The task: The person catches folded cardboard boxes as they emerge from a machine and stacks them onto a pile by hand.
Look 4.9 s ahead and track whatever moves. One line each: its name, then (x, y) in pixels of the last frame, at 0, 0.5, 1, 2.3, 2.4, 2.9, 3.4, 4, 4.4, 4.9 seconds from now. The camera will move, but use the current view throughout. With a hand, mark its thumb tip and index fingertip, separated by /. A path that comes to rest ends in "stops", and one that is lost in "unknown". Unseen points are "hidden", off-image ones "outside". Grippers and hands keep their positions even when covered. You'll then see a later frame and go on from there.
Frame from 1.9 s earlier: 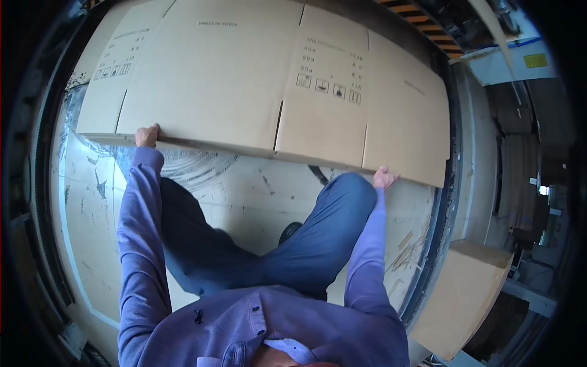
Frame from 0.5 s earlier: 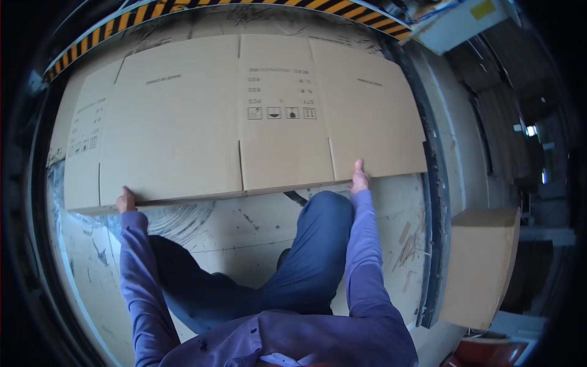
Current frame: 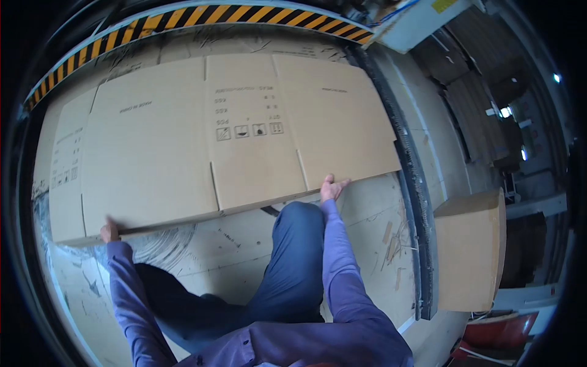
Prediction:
flat printed cardboard box: (211, 138) (204, 162) (204, 162) hidden hidden hidden hidden hidden hidden hidden
flat printed cardboard box: hidden hidden (209, 57) (198, 138) (184, 148) (179, 153) (209, 129) hidden hidden hidden
flat printed cardboard box: hidden hidden hidden hidden hidden hidden outside (207, 133) stops
left hand: (107, 214)/(111, 228) (108, 221)/(113, 230) (89, 223)/(98, 226) (112, 222)/(108, 222) (111, 220)/(104, 224) (103, 216)/(105, 233) (111, 216)/(118, 220) (105, 220)/(113, 230) (106, 213)/(111, 228) (105, 214)/(111, 229)
right hand: (332, 174)/(349, 178) (333, 179)/(345, 177) (348, 174)/(343, 178) (329, 168)/(332, 177) (329, 169)/(332, 178) (332, 168)/(336, 181) (330, 175)/(347, 180) (333, 172)/(333, 183) (330, 167)/(336, 180) (330, 169)/(332, 179)

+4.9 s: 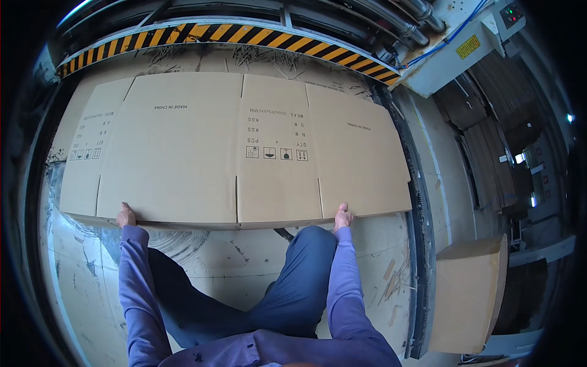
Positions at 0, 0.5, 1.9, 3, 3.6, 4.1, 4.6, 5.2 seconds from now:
flat printed cardboard box: hidden hidden (237, 151) (217, 152) (227, 158) hidden hidden hidden
flat printed cardboard box: hidden hidden hidden hidden (234, 61) (219, 152) (226, 149) (235, 152)
left hand: (123, 200)/(124, 216) (125, 205)/(126, 215) (131, 204)/(129, 205) (125, 203)/(127, 207) (120, 203)/(122, 209) (114, 205)/(119, 220) (118, 198)/(113, 219) (120, 199)/(120, 214)
right hand: (346, 202)/(345, 212) (345, 208)/(361, 213) (344, 203)/(348, 209) (344, 203)/(343, 208) (345, 206)/(363, 212) (353, 205)/(352, 214) (353, 198)/(355, 212) (347, 204)/(350, 214)

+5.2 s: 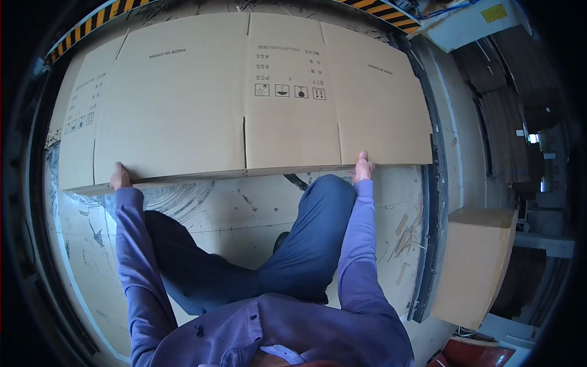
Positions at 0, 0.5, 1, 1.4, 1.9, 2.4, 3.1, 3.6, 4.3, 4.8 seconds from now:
flat printed cardboard box: hidden hidden (244, 20) (236, 94) (240, 91) (240, 96) (243, 90) (243, 90) hidden hidden
flat printed cardboard box: hidden hidden hidden hidden hidden hidden hidden (232, 43) (232, 43) (234, 71)
left hand: (117, 161)/(120, 177) (116, 165)/(119, 177) (108, 168)/(119, 172) (113, 167)/(121, 176) (118, 160)/(122, 174) (118, 159)/(122, 175) (116, 162)/(120, 175) (99, 171)/(115, 174) (110, 166)/(103, 174) (123, 147)/(129, 153)
right hand: (365, 150)/(367, 161) (365, 150)/(378, 160) (372, 157)/(378, 163) (372, 152)/(370, 166) (369, 144)/(370, 161) (372, 150)/(370, 162) (371, 155)/(386, 163) (382, 155)/(383, 159) (367, 152)/(386, 155) (378, 136)/(373, 140)

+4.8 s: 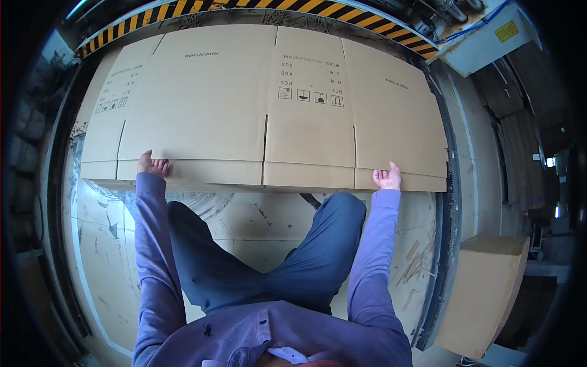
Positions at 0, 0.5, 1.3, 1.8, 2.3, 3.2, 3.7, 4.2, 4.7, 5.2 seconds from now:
flat printed cardboard box: (259, 92) (262, 98) (262, 160) hidden hidden hidden hidden hidden hidden hidden
flat printed cardboard box: hidden hidden (270, 79) (270, 79) (278, 107) (282, 109) (277, 126) hidden hidden hidden
flat printed cardboard box: hidden hidden hidden hidden hidden hidden (296, 16) (276, 104) (280, 107) (279, 109)
left hand: (150, 150)/(155, 156) (153, 152)/(154, 157) (155, 171)/(157, 183) (144, 176)/(148, 181) (155, 163)/(153, 172) (154, 167)/(155, 171) (149, 167)/(151, 173) (140, 167)/(144, 174) (145, 162)/(147, 172) (152, 167)/(147, 167)
right hand: (391, 161)/(387, 165) (384, 165)/(384, 168) (381, 184)/(380, 186) (390, 190)/(388, 191) (388, 178)/(391, 184) (390, 176)/(402, 185) (391, 176)/(397, 183) (398, 176)/(400, 184) (394, 175)/(399, 182) (396, 178)/(400, 187)

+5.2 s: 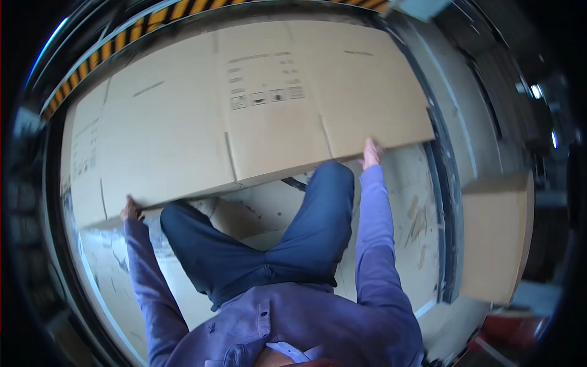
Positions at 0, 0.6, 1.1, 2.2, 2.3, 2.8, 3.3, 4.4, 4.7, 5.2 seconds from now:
flat printed cardboard box: (234, 106) (200, 120) (200, 120) hidden hidden hidden hidden hidden hidden hidden
flat printed cardboard box: hidden hidden (188, 51) (186, 131) (185, 133) (195, 125) (223, 107) hidden hidden hidden
flat printed cardboard box: hidden hidden hidden hidden hidden hidden hidden (198, 100) (191, 111) (196, 127)
left hand: (135, 198)/(132, 199) (134, 197)/(136, 207) (128, 200)/(134, 209) (126, 199)/(131, 207) (127, 202)/(134, 209) (131, 199)/(136, 203) (135, 201)/(133, 201) (123, 181)/(126, 196) (121, 187)/(120, 216) (128, 202)/(131, 210)
right hand: (370, 139)/(378, 147) (366, 144)/(366, 147) (366, 144)/(370, 146) (366, 130)/(373, 141) (367, 128)/(373, 139) (368, 128)/(370, 136) (364, 144)/(384, 149) (361, 127)/(364, 133) (362, 130)/(365, 135) (371, 134)/(376, 139)

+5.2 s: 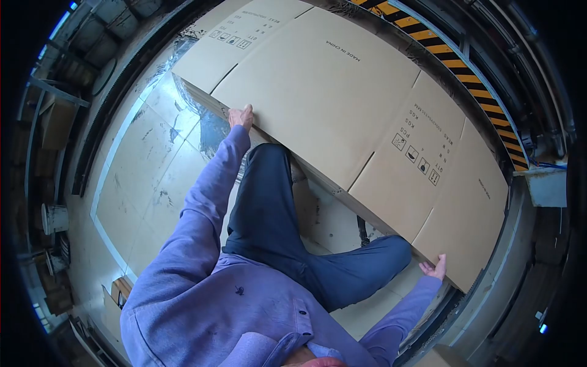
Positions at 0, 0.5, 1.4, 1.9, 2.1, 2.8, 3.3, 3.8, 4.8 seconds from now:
flat printed cardboard box: (349, 119) (378, 130) hidden hidden hidden hidden hidden hidden hidden
flat printed cardboard box: hidden hidden (420, 151) (401, 152) (401, 151) (370, 126) (370, 126) hidden hidden
flat printed cardboard box: hidden hidden hidden hidden hidden hidden (425, 30) (383, 105) (402, 122)
left hand: (248, 107)/(242, 114) (250, 115)/(247, 109) (255, 96)/(247, 107) (252, 104)/(248, 107) (250, 103)/(247, 106) (245, 100)/(245, 105) (245, 108)/(243, 115) (246, 107)/(232, 100) (273, 95)/(251, 89)
right hand: (442, 253)/(438, 258) (441, 251)/(437, 253) (445, 254)/(439, 263) (443, 253)/(440, 257) (443, 251)/(440, 255) (442, 251)/(438, 259) (438, 255)/(446, 266) (445, 255)/(444, 265) (448, 246)/(452, 255)

